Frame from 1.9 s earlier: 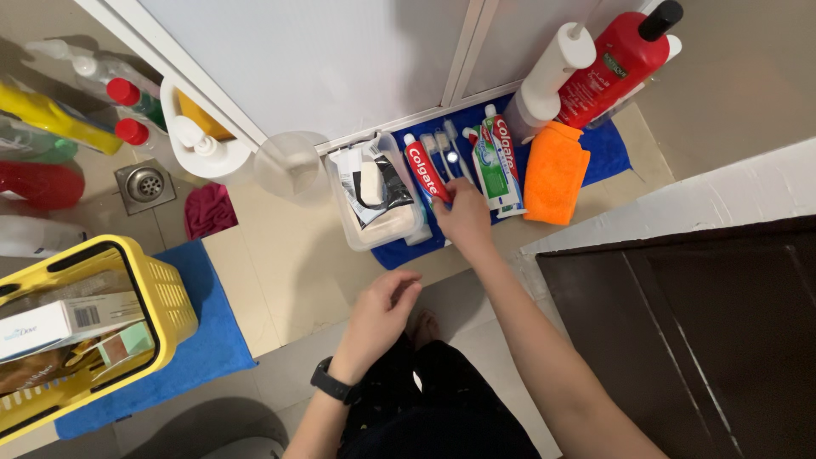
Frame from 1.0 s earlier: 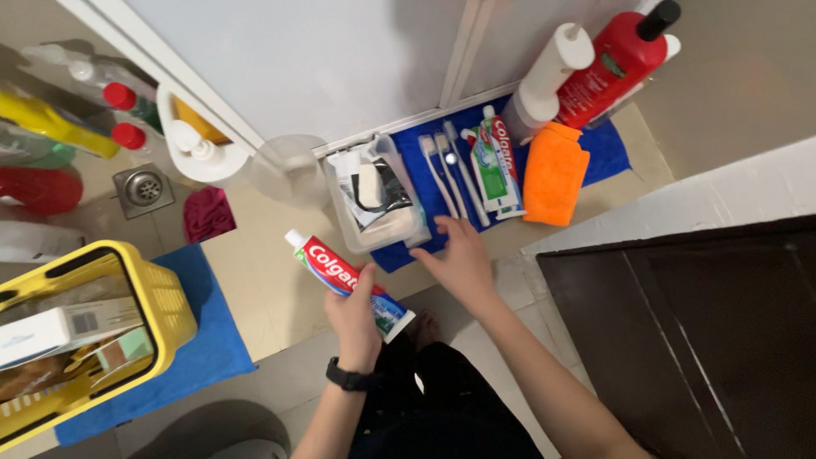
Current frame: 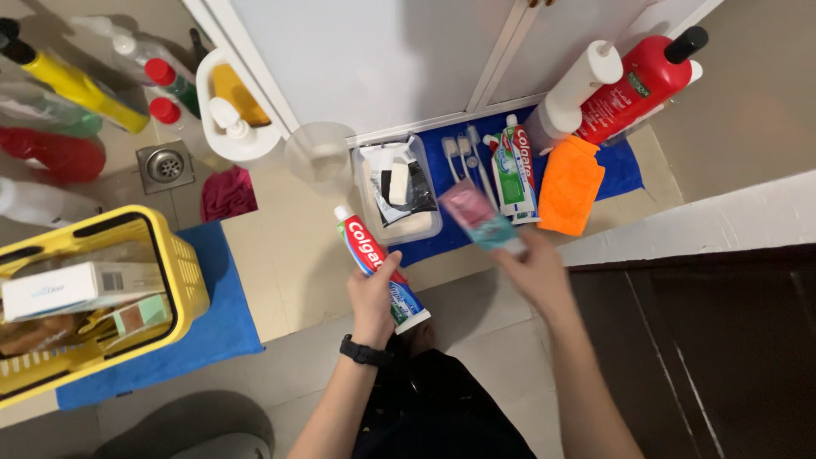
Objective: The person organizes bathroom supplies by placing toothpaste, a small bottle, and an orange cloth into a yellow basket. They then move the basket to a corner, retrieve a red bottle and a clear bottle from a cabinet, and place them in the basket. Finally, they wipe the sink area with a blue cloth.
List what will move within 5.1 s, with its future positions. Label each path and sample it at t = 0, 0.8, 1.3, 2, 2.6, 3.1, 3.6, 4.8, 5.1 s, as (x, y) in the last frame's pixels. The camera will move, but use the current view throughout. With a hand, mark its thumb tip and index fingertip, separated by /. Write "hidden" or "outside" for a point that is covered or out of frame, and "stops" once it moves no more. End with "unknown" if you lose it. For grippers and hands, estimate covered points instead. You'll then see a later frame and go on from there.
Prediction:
red Colgate toothpaste tube: (379, 266) (172, 357) outside (37, 339) (32, 335) (43, 330) (56, 318) (89, 306) (55, 312)
pink and teal Pond's tube: (481, 219) (359, 232) (235, 260) (217, 295) (123, 303) (126, 307) (118, 305) (105, 316) (100, 319)
left hand: (396, 254)/(390, 251) (194, 357)/(165, 330) (17, 374)/(3, 333) (73, 342)/(60, 310) (66, 336)/(41, 311) (76, 335)/(58, 306) (89, 323)/(63, 298) (113, 318)/(91, 314) (99, 325)/(86, 311)
right hand: (496, 254)/(507, 244) (369, 264)/(352, 249) (232, 298)/(223, 268) (217, 302)/(203, 295) (136, 307)/(133, 292) (144, 315)/(130, 289) (132, 310)/(128, 302) (108, 321)/(95, 300) (86, 322)/(54, 302)

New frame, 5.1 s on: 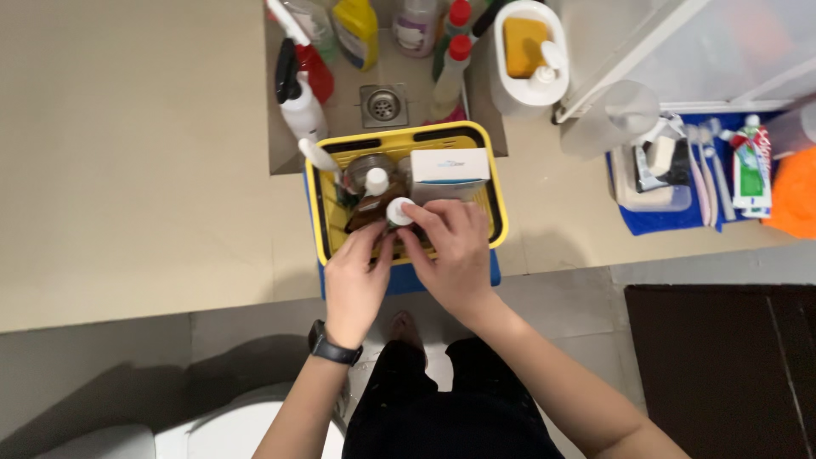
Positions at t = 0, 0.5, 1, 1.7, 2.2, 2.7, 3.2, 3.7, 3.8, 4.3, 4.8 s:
orange cloth: (793, 194) (793, 194) (793, 194) (793, 194) (793, 194) (785, 197) (753, 197) outside (771, 233) (603, 271) (502, 311)
left hand: (390, 238)/(382, 223) (400, 252)/(392, 242) (570, 262)/(574, 250) (633, 234)/(635, 227) (634, 230)/(633, 225) (628, 228)/(625, 220) (627, 231)/(624, 225) (650, 255)/(641, 234) (673, 261)/(665, 242) (603, 295)/(596, 279) (503, 331)/(480, 320)
right hand: (403, 231)/(406, 205) (447, 239)/(460, 208) (571, 236)/(589, 213) (717, 190)/(755, 178) (731, 182)/(744, 181) (784, 207)/outside (745, 211)/(766, 216) outside (791, 257)/(776, 241) (632, 309)/(617, 241) (523, 337)/(518, 292)

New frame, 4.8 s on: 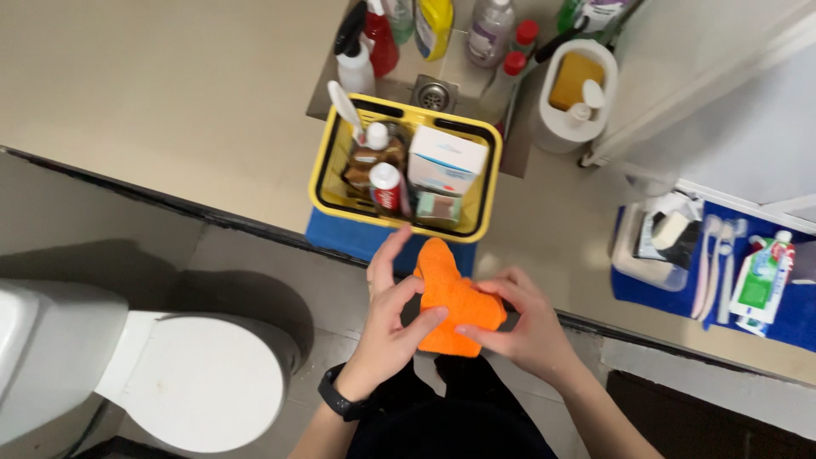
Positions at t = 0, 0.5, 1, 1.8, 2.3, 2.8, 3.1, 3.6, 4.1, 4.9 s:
orange cloth: (454, 301) (382, 259) (350, 221) (321, 122) (353, 152) (335, 149) (278, 131) (316, 144) (318, 158) (293, 142)
left hand: (443, 312)/(424, 294) (366, 263)/(354, 232) (337, 231)/(312, 177) (299, 165)/(287, 98) (336, 145)/(322, 152) (321, 151)/(312, 154) (275, 157)/(257, 137) (268, 148)/(265, 140) (223, 127)/(244, 136) (246, 150)/(242, 93)
right hand: (465, 332)/(476, 291) (372, 307)/(385, 231) (362, 246)/(361, 195) (314, 83)/(286, 41) (349, 103)/(360, 75) (339, 85)/(361, 71) (316, 103)/(340, 65) (310, 150)/(311, 136) (324, 152)/(321, 164) (325, 161)/(329, 117)

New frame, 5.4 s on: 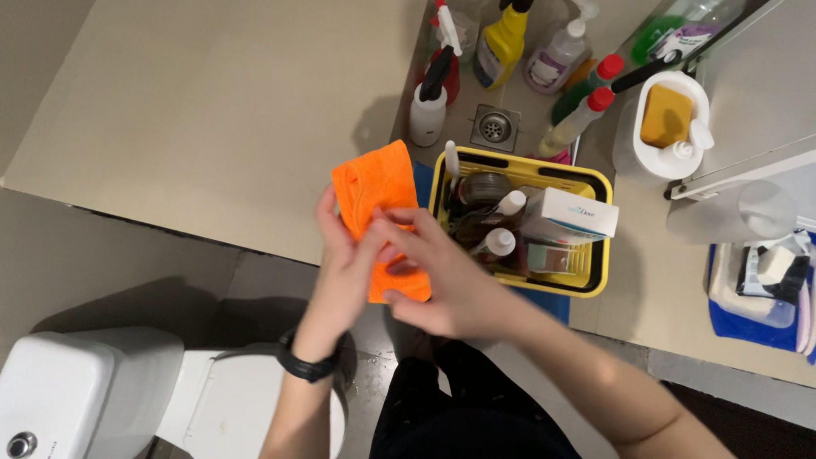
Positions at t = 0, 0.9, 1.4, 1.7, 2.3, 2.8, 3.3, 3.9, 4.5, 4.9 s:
orange cloth: (380, 214) (437, 236) (438, 235) (435, 230) (428, 238) (426, 238) (370, 233) (188, 126) outside outside
yellow plastic basket: (519, 221) (519, 221) (519, 221) (519, 221) (519, 221) (504, 235) (449, 212) (248, 71) outside outside
left hand: (375, 224)/(341, 182) (435, 226)/(401, 199) (435, 225)/(415, 184) (450, 246)/(421, 196) (392, 208)/(375, 192) (397, 201)/(400, 204) (330, 199)/(347, 197) (115, 100)/(155, 92) outside outside
right hand: (391, 297)/(367, 220) (448, 192)/(451, 171) (456, 211)/(453, 181) (450, 212)/(455, 181) (627, 175)/(629, 149) (561, 277)/(565, 259) (528, 237)/(530, 209) (347, 55)/(347, 38) outside outside

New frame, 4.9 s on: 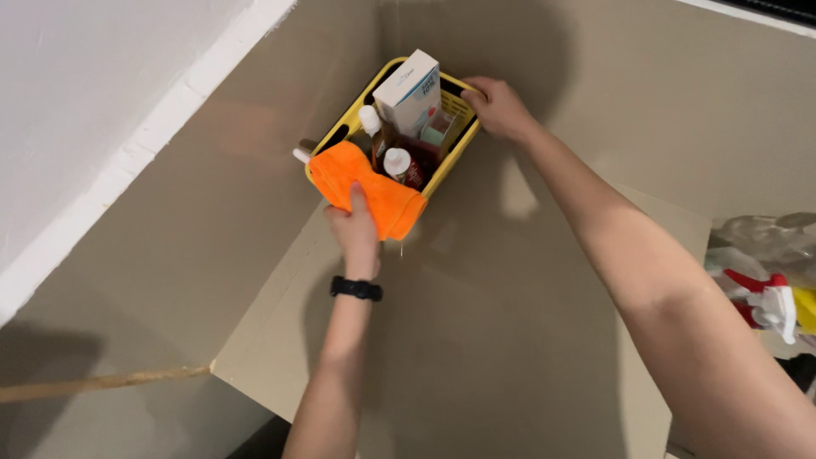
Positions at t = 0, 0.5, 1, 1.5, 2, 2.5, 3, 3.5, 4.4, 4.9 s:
orange cloth: (366, 190) (377, 157) (376, 156) (376, 156) (368, 157) (357, 170) (357, 170) hidden hidden hidden
yellow plastic basket: (395, 138) (389, 108) (388, 104) (384, 105) (378, 110) (372, 144) stops
left hand: (355, 186)/(352, 197) (362, 150)/(357, 167) (360, 147)/(353, 160) (357, 147)/(352, 161) (343, 150)/(350, 165) (382, 252)/(389, 247) (614, 456)/(637, 455) outside outside outside
right hand: (464, 93)/(462, 83) (459, 82)/(466, 69) (453, 93)/(455, 106) (449, 91)/(449, 103) (449, 95)/(447, 110) (521, 248)/(506, 234) outside outside outside outside

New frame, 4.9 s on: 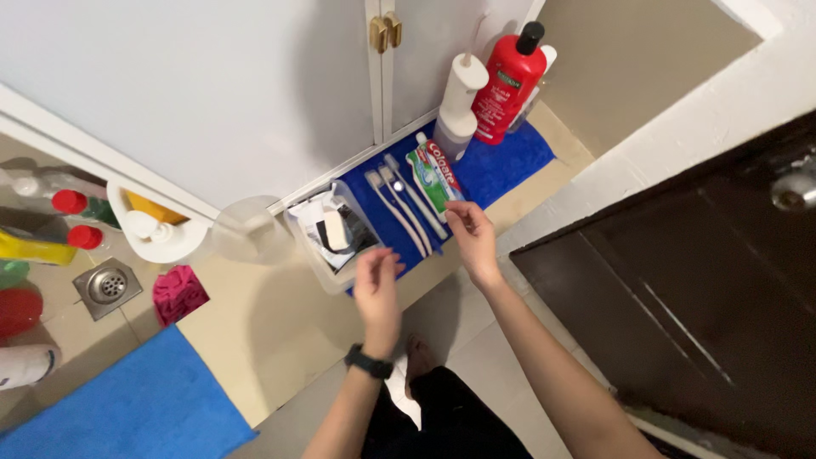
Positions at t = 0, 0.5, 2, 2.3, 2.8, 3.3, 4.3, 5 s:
red bottle with black cap: (510, 85) (510, 85) (559, 89) (499, 141) (112, 380) (129, 418) (169, 431) (169, 431)
clear bottle with white cap: (532, 93) (532, 93) (563, 188) (546, 208) (309, 322) (212, 348) (86, 257) (144, 224)
left hand: (388, 258)/(389, 252) (368, 258)/(369, 256) (567, 73)/(551, 59) (479, 108)/(452, 77) outside outside (41, 273)/(13, 257) (31, 217)/(47, 207)
right hand: (449, 214)/(447, 207) (540, 120)/(546, 112) (580, 164)/(595, 136) (557, 191)/(560, 166) (237, 374)/(229, 343) (108, 412)/(109, 383) outside outside

